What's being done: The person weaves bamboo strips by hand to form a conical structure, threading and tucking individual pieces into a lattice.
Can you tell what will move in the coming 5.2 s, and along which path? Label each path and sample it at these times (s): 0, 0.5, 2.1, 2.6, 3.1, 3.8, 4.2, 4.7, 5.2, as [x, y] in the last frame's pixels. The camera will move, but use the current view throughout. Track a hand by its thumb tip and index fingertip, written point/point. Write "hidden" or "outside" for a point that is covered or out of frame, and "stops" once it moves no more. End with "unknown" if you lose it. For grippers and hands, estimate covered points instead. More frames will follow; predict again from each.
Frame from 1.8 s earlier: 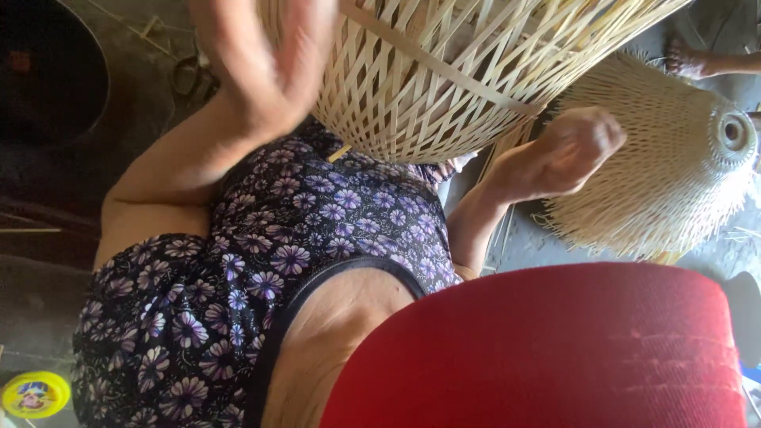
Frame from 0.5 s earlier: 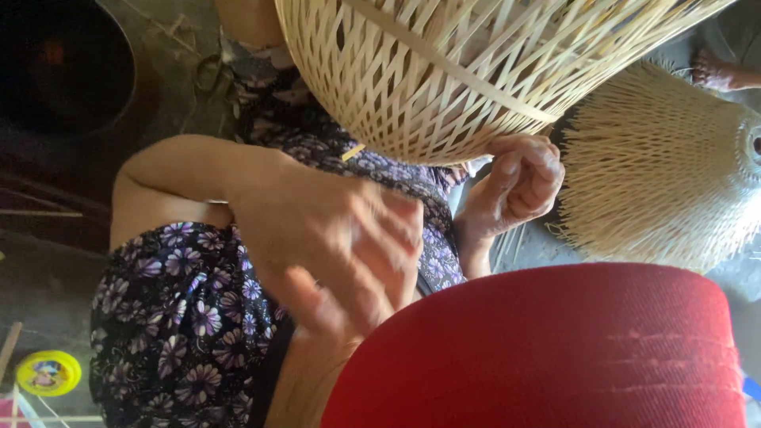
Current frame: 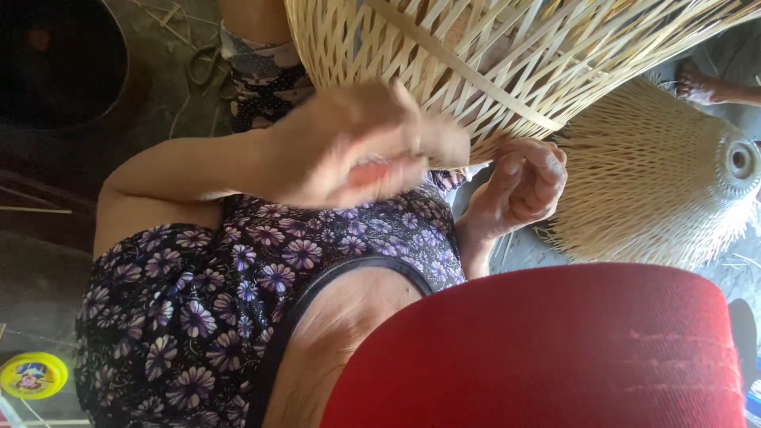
open-lattice woven bamboo basket: [458, 65] [460, 59] [477, 51] [459, 52] [461, 56] [472, 52] [469, 50] stops
left hand: [413, 202]/[442, 165] [401, 201]/[434, 83] [457, 77]/[450, 75] unknown
right hand: [511, 156]/[517, 155] [455, 124]/[464, 139] [450, 121]/[465, 130] [454, 122]/[467, 134] [460, 124]/[472, 133] [450, 129]/[470, 126] stops

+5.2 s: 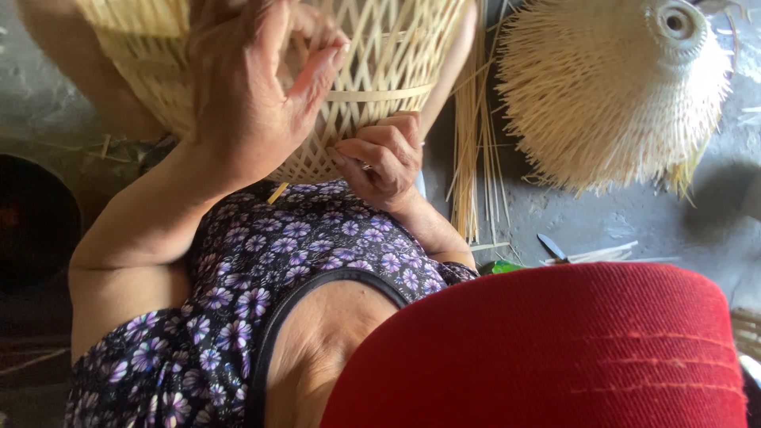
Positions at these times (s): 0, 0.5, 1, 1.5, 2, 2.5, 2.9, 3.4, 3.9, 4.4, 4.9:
open-lattice woven bamboo basket: [303, 77] [279, 89] [302, 97] [311, 95] [306, 94] [291, 101] [284, 104] [303, 97] [280, 112] [287, 113] [283, 118]
left hand: [324, 53]/outside [324, 54]/outside [351, 66]/[349, 31] [347, 63]/[341, 10] [322, 78]/[308, 15] [328, 69]/[327, 52] [322, 69]/[300, 35] [316, 74]/[306, 49] [318, 72]/[307, 53] [312, 74]/[303, 79] [286, 91]/[264, 99]
right hand: [335, 150]/[343, 143] [329, 151]/[339, 155] [403, 53]/[414, 40] [391, 35]/[391, 9] [347, 59]/[359, 38] [348, 48]/[358, 8] [339, 60]/[351, 48] [365, 47]/[364, 24] [340, 50]/[356, 6] [323, 39]/[335, 0] [321, 35]/[334, 12]

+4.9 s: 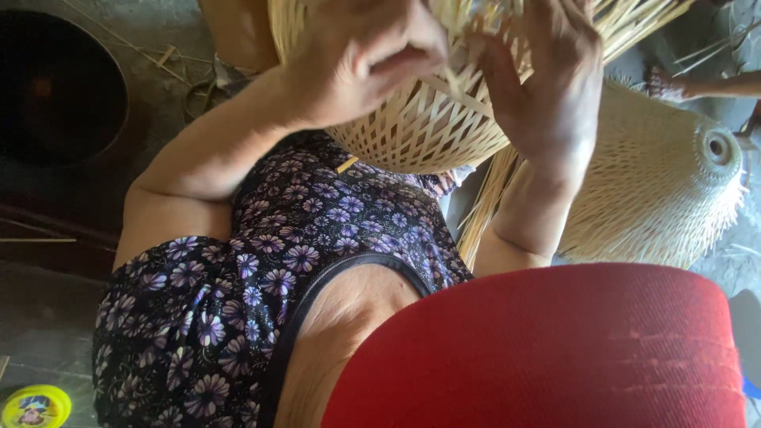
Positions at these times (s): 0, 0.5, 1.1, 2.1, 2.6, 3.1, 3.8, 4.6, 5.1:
open-lattice woven bamboo basket: [428, 83] [435, 90] [404, 75] [431, 79] [433, 83] [434, 84] [433, 82] [429, 83] [415, 86]
left hand: [442, 61]/[426, 59] [463, 58]/[462, 34] outside outside unknown
right hand: [480, 30]/[501, 17] [482, 63]/[521, 34] [571, 104]/[584, 75] [608, 100]/[613, 93] [517, 54]/[546, 40] [528, 59]/[551, 41] [510, 46]/[536, 41] [476, 34]/outside [464, 70]/[487, 54]

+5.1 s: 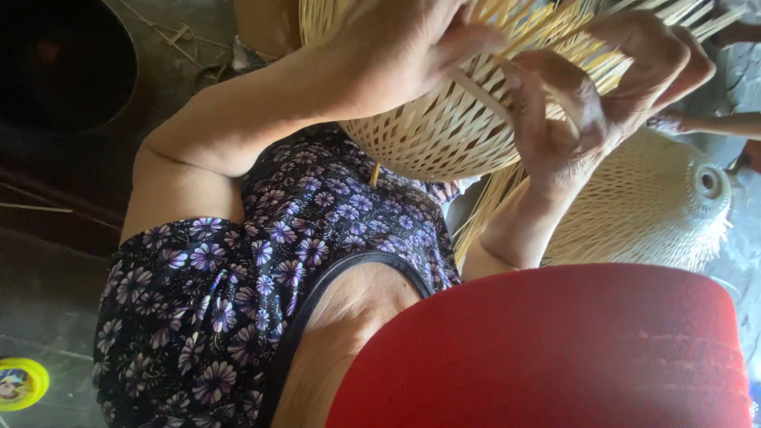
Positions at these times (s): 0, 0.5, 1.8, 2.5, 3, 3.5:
open-lattice woven bamboo basket: [446, 89] [436, 93] [442, 86] [436, 88] [429, 81] [436, 76]
left hand: [488, 38]/[485, 3] [488, 40]/[492, 6] [475, 76]/[462, 65] [453, 47]/[453, 30] [477, 20]/outside unknown
right hand: [494, 78]/[519, 65] [492, 68]/[537, 34] [494, 54]/outside [496, 63]/outside [480, 40]/outside [481, 48]/outside

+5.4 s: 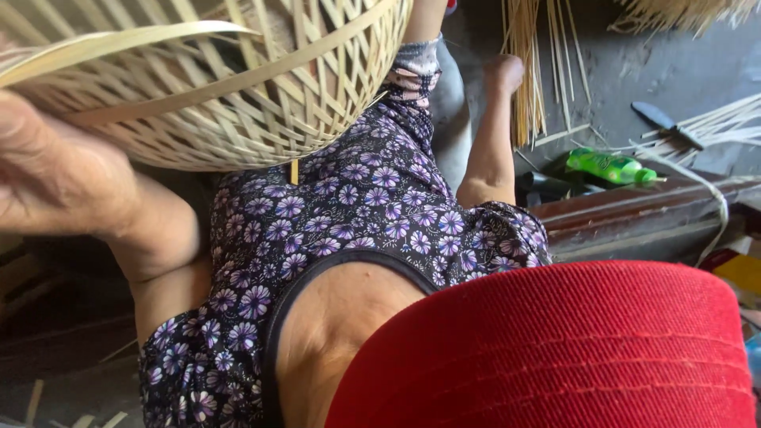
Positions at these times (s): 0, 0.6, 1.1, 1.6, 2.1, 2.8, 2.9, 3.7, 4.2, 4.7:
open-lattice woven bamboo basket: [226, 77] [239, 129] [125, 151] [178, 94] [211, 84] [189, 82] [231, 65] [193, 96] [190, 92] [221, 109]
long flat bamboo strip: [131, 39] [313, 59] [312, 92] [332, 24] [324, 32] [320, 50] [318, 43] [317, 44] [315, 47] [319, 63]
left hand: [10, 121]/outside [183, 103]/[157, 107] [97, 133]/[51, 139] [89, 58]/outside [248, 122]/[133, 54] [231, 126]/[119, 67] [196, 91]/[93, 55] [103, 45]/outside [94, 35]/outside [138, 66]/[130, 63]
right hand: [487, 55]/[494, 47] [693, 91]/[713, 82] [201, 49]/[185, 55] [335, 19]/[340, 19] [330, 26]/[341, 18] [327, 41]/[329, 37] [338, 40]/[338, 37] [332, 36]/[330, 33] [324, 38]/[335, 37] [328, 44]/[341, 49]

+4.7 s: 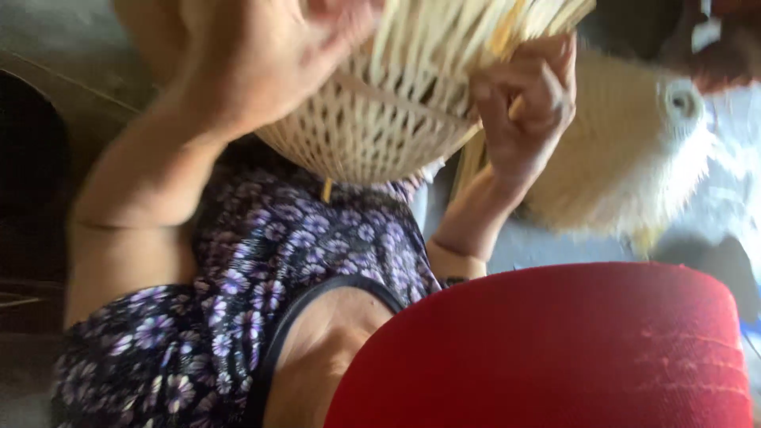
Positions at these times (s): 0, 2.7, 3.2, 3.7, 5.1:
open-lattice woven bamboo basket: [380, 77] [366, 63] stops
long flat bamboo strip: [464, 77] [455, 64] [468, 52] [519, 83] [553, 159]
right hand: [477, 67]/[493, 74] [458, 61]/[480, 61] [460, 58]/[485, 56] [515, 111]/[506, 114] [456, 65]/[485, 52]

